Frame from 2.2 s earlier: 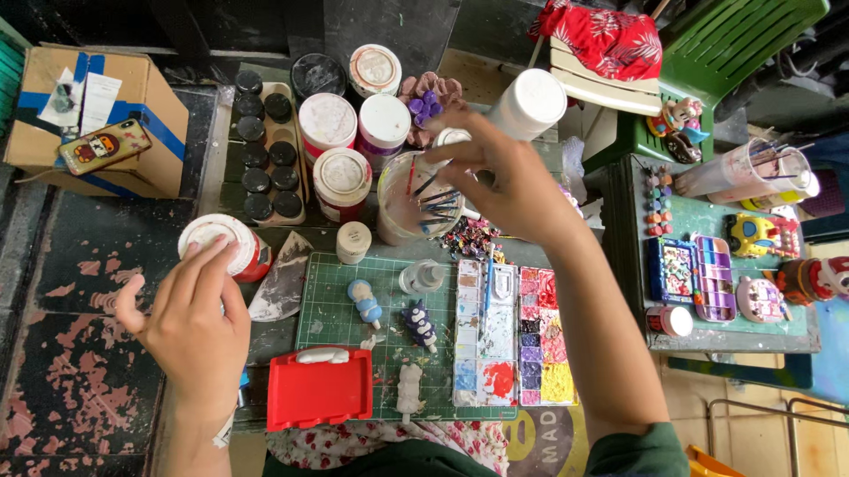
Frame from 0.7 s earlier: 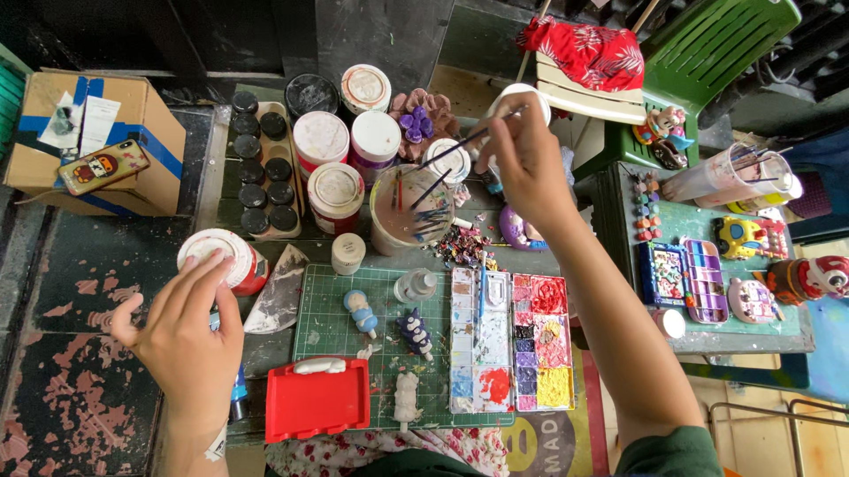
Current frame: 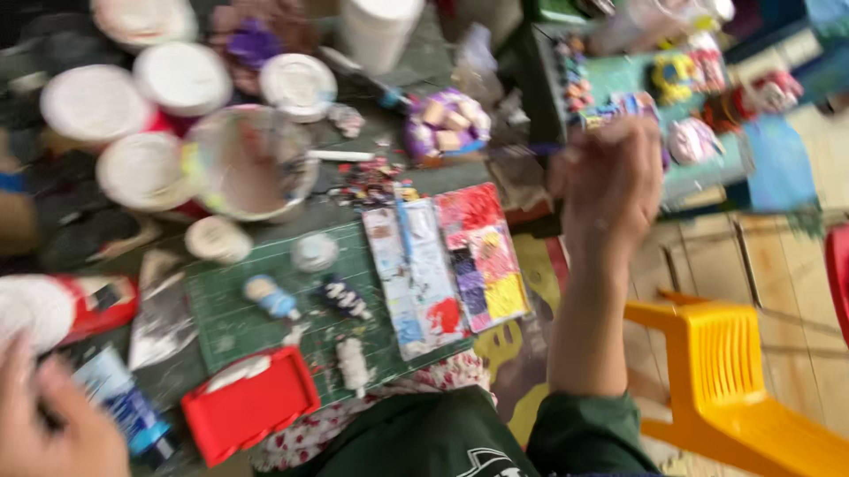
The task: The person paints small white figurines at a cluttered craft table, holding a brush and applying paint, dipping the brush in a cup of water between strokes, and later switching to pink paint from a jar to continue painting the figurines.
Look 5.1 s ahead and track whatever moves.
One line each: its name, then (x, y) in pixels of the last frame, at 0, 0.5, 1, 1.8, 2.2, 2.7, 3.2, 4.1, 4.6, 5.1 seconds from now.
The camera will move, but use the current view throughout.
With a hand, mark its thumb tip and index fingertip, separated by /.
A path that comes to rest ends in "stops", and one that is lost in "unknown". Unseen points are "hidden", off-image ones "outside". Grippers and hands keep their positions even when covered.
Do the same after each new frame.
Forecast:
dark purple paintbrush: (544, 148) (565, 294) (559, 299) (552, 296) (562, 283) (551, 290) (484, 330) (495, 334) (510, 321) (488, 322)
left hand: (50, 371)/(29, 342) (353, 330)/(355, 313) (337, 335)/(338, 319) (346, 327)/(346, 310) (343, 326)/(344, 306) (351, 327)/(353, 308) (381, 350)/(382, 333) (390, 350)/(393, 330) (390, 349)/(394, 331) (388, 342)/(393, 330)
right hand: (630, 143)/(606, 148) (595, 302)/(585, 299) (581, 305)/(570, 301) (581, 297)/(569, 295) (602, 284)/(588, 284) (591, 280)/(578, 285) (518, 321)/(508, 319) (520, 330)/(511, 326) (544, 309)/(534, 306) (515, 312)/(508, 308)

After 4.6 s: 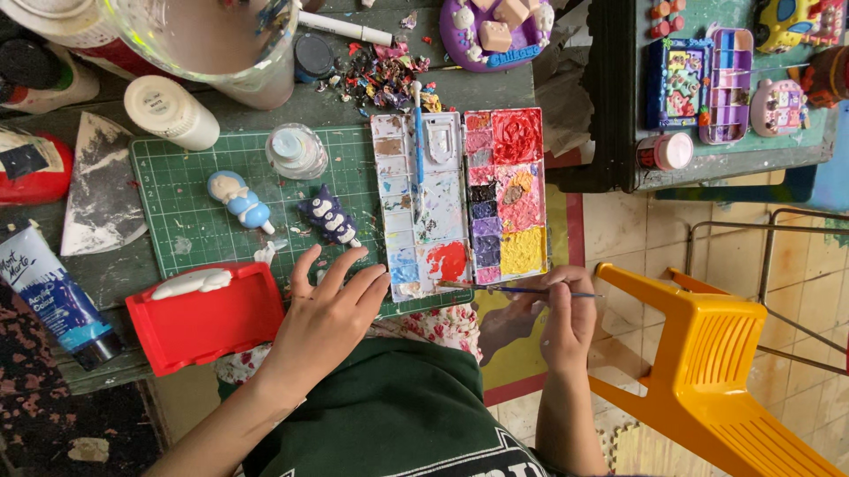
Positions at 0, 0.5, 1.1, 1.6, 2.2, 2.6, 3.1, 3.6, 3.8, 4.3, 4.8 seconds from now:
dark purple paintbrush: (517, 290) (491, 285) (502, 292) (587, 227) outside outside hidden hidden hidden hidden hidden
left hand: (371, 298)/(379, 278) (370, 290)/(378, 277) (374, 283)/(381, 274) (357, 296)/(367, 277) (209, 280)/(194, 262) (226, 272)/(210, 252) (236, 270)/(223, 252) (232, 262)/(221, 241) (230, 198)/(206, 183) (256, 50)/(238, 33) outside
right hand: (561, 284)/(550, 279) (525, 280)/(518, 274) (529, 293)/(529, 287) (652, 233)/(641, 224) outside outside outside (314, 40)/outside (320, 43)/outside outside outside

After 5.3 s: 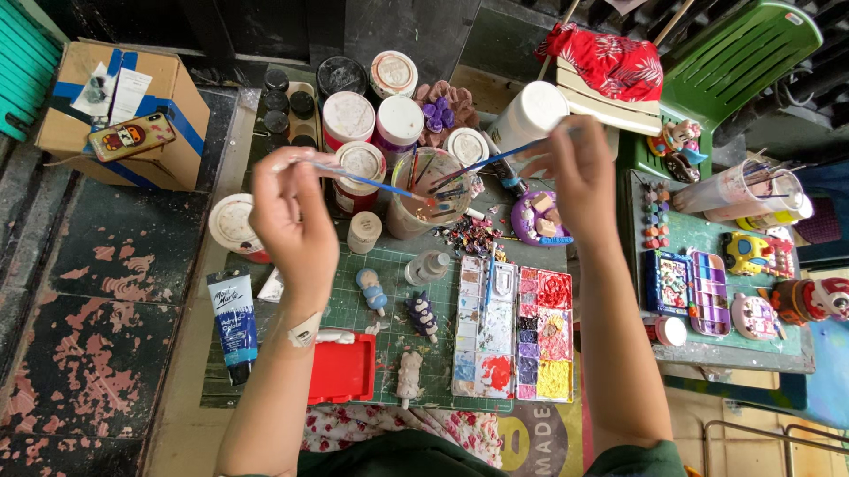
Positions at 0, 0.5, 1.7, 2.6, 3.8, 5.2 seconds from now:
thin gray and blue paintbrush: hidden hidden (473, 169) (503, 189) (522, 228) (507, 259)
left hand: (311, 164)/(314, 153) (362, 186)/(373, 166) (253, 232)/(231, 210) (342, 212)/(328, 179) (389, 277)/(382, 239) (408, 284)/(390, 240)
right hand: (551, 137)/(549, 126) (412, 203)/(406, 192) (487, 154)/(491, 144) (526, 179)/(520, 182) (558, 237)/(550, 229) (531, 282)/(535, 275)

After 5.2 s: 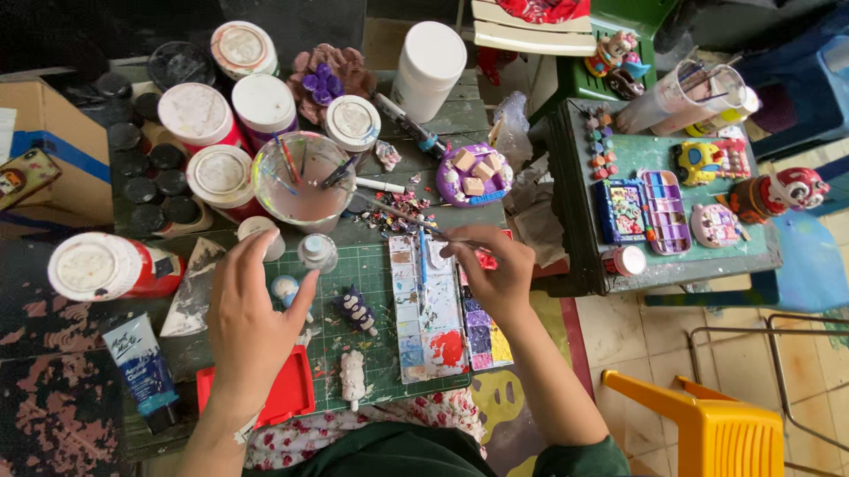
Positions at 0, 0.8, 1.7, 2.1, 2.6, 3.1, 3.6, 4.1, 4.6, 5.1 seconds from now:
thin gray and blue paintbrush: (418, 223) (672, 371) (581, 345) (498, 322) (333, 327) (350, 322) (365, 317) (378, 313) hidden hidden
small pink paint jar: (620, 261) (620, 261) (589, 314) (438, 378) (329, 379) (371, 372) (370, 387) (356, 386) (374, 346) (331, 351)
white jar lid with pink inside: (631, 261) (631, 261) (622, 316) (474, 365) hidden hidden hidden hidden (379, 357) (396, 242)
left hand: (312, 274)/(271, 233) (580, 295)/(591, 273) (594, 334)/(577, 307) (439, 466)/(419, 353) (299, 352)/(330, 343) (397, 420)/(351, 345) (350, 346)/(379, 396) (387, 410)/(346, 367) (360, 310)/(382, 345) (289, 337)/(329, 320)
right hand: (449, 242)/(451, 234) (729, 377)/(702, 367) (623, 315)/(640, 308) (461, 365)/(494, 336) (325, 361)/(357, 339) (376, 351)/(400, 333) (375, 392)/(380, 369) (372, 345)/(379, 327) (388, 373)/(388, 358) (376, 269)/(402, 206)

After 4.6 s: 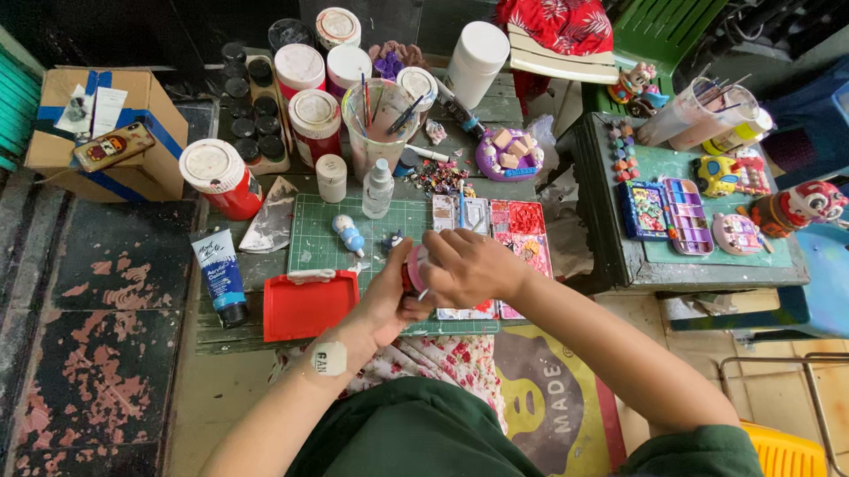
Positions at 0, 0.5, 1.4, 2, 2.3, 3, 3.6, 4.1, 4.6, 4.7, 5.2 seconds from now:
small pink paint jar: (417, 272) (377, 276) (364, 272) (369, 278) (371, 279) (236, 273) (193, 282) (225, 271) (202, 285) (210, 297) (369, 327)
white jar lid with pink inside: (423, 269) (441, 189) (403, 193) stops
left hand: (405, 244)/(422, 275) (346, 249)/(378, 249) (389, 289)/(352, 245) (392, 284)/(360, 260) (391, 283)/(366, 264) (278, 269)/(173, 267) (186, 289)/(164, 265) (255, 275)/(211, 257) (163, 295)/(180, 264) (160, 302)/(193, 264) (332, 306)/(367, 292)
right hand: (429, 287)/(432, 265) (421, 211)/(449, 155) (399, 209)/(407, 170) (401, 284)/(444, 281) (408, 281)/(442, 280) (399, 257)/(409, 239) (273, 227)/(286, 199) (276, 265)/(283, 245) (272, 232)/(259, 216) (256, 213)/(268, 201) (654, 317)/(606, 309)

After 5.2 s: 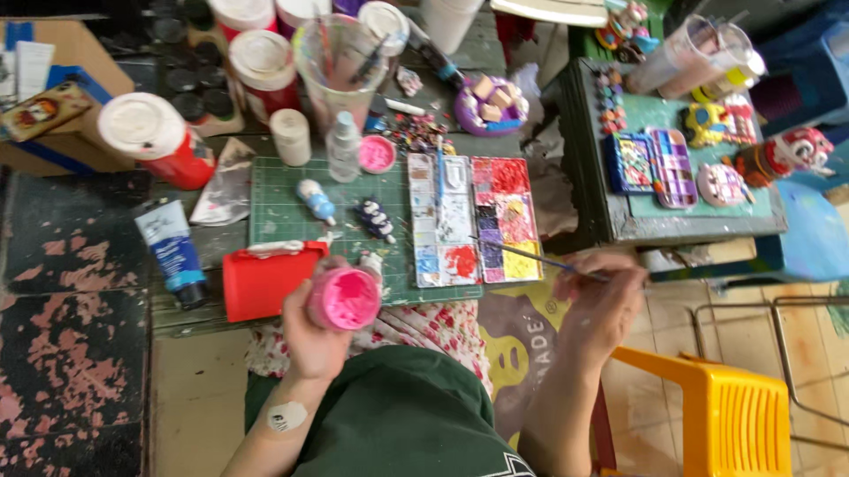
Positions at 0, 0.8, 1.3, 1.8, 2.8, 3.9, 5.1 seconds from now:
thin gray and blue paintbrush: (547, 261) (509, 363) (440, 161) (428, 152) (472, 196) (486, 284) (497, 293)
small pink paint jar: (344, 299) (397, 311) (279, 265) (266, 251) (271, 269) (239, 270) (241, 275)
left hand: (303, 278)/(341, 261) (381, 298)/(402, 263) (228, 253)/(265, 229) (217, 237)/(255, 220) (221, 263)/(258, 237) (191, 273)/(234, 248) (197, 275)/(236, 248)
right hand: (644, 274)/(594, 268) (520, 366)/(515, 365) (437, 161)/(444, 160) (428, 149)/(431, 149) (503, 185)/(493, 189) (503, 284)/(501, 281) (504, 300)/(504, 295)

